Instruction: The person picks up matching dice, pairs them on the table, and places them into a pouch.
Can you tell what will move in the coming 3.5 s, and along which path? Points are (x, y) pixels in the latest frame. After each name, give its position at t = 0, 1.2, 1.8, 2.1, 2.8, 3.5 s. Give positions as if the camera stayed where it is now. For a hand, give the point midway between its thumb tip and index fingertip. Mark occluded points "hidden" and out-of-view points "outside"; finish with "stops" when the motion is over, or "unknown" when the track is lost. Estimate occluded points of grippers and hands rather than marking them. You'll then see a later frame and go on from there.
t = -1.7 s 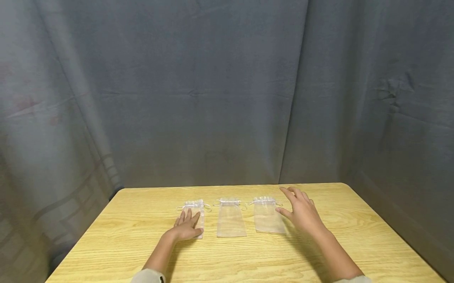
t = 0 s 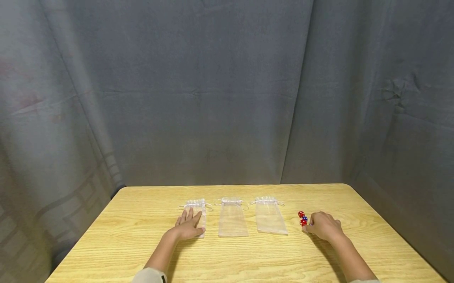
blue die: hidden (297, 218) (281, 222) (270, 226) (249, 241) (244, 255)
right hand: (313, 232) (298, 224) (280, 227) (270, 232) (248, 251) (244, 270)

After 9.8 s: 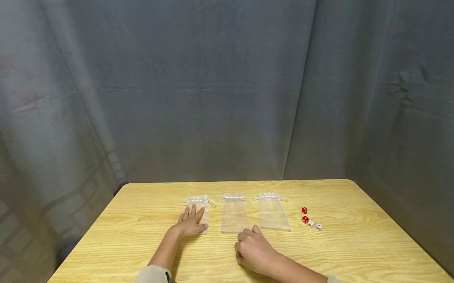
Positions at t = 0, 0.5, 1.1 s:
right hand: (241, 264) (234, 256) unknown

